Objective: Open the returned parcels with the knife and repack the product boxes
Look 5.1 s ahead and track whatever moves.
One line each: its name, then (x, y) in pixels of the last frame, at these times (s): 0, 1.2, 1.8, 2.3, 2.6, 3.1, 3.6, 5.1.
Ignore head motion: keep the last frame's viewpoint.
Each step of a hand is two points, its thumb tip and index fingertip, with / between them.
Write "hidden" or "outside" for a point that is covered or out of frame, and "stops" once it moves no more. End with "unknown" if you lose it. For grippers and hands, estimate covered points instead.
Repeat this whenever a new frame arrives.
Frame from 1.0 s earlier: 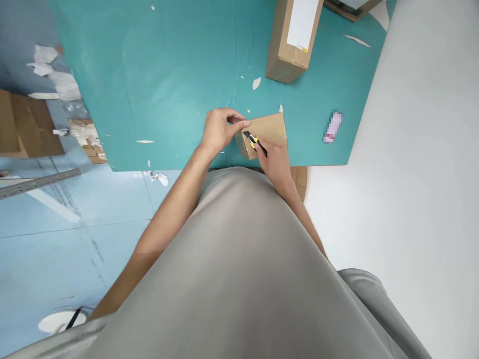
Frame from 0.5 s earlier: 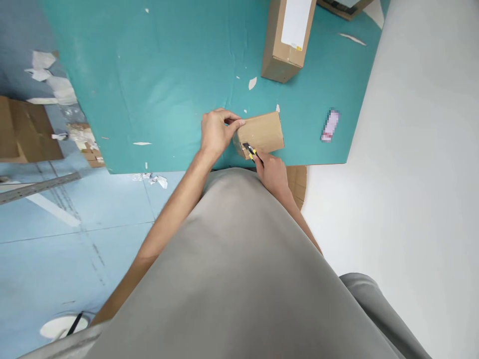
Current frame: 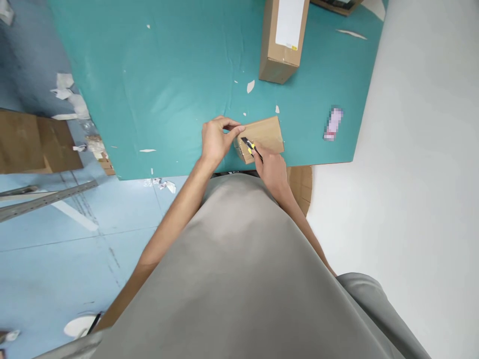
small brown cardboard parcel: (260, 139) (256, 141) (254, 141) (256, 143) (254, 141) (239, 147) (239, 137) (241, 139)
yellow and black utility knife: (252, 149) (287, 151) (281, 148) (279, 164) (289, 158) (293, 146) stops
left hand: (241, 128)/(241, 128) (273, 149)/(277, 141) (272, 150)/(277, 139) (272, 151)/(276, 142) (265, 149)/(270, 134) (216, 150)/(210, 132) (213, 141)/(215, 148) (232, 146)/(245, 135)
right hand: (255, 152)/(252, 142) (282, 151)/(281, 147) (277, 151)/(280, 147) (278, 170)/(276, 168) (287, 160)/(287, 153) (271, 140)/(270, 139) (260, 139)/(262, 130) (271, 132)/(269, 129)

